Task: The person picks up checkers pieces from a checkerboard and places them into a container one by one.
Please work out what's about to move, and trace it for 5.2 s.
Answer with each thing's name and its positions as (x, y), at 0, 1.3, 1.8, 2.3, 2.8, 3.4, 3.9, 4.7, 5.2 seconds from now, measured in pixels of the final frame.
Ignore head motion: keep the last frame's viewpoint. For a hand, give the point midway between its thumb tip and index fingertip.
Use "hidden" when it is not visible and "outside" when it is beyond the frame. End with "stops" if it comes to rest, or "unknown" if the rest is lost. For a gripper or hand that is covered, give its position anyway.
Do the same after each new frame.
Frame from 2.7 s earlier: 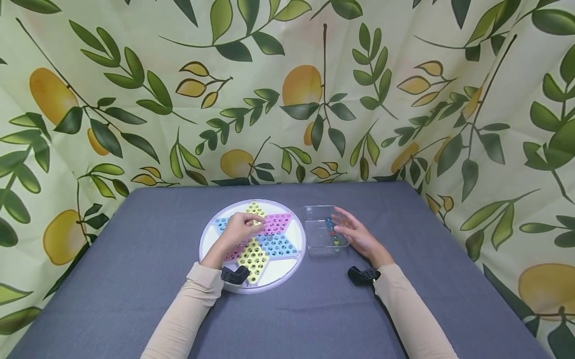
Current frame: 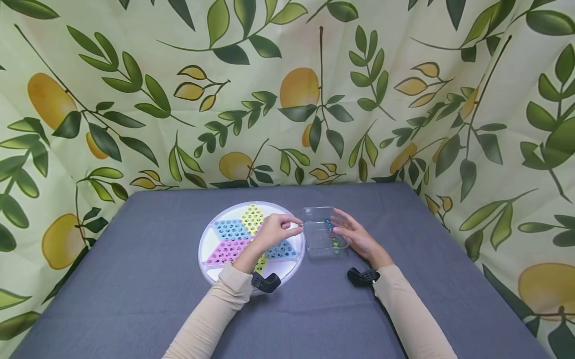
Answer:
left hand: (305, 228) (313, 237) (309, 235) (297, 232) (286, 231) (276, 235) (273, 237) (272, 243) (272, 242)

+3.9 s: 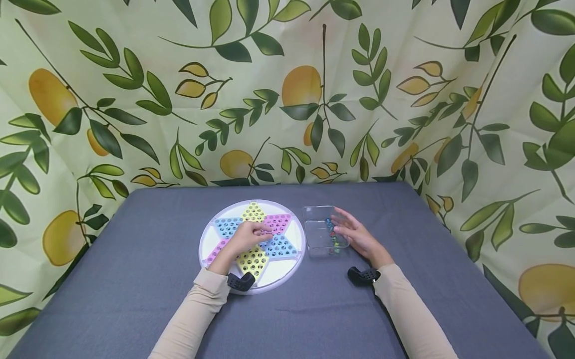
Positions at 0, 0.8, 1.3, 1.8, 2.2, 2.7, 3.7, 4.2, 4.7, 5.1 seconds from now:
clear glass marble: hidden (269, 238) (270, 238) (271, 234) (272, 228) (276, 224) (290, 224) (299, 227) (305, 229) (308, 231)
left hand: (274, 236) (272, 241) (272, 240) (274, 235) (275, 230) (279, 227) (292, 226) (302, 229) (309, 231) (312, 234)

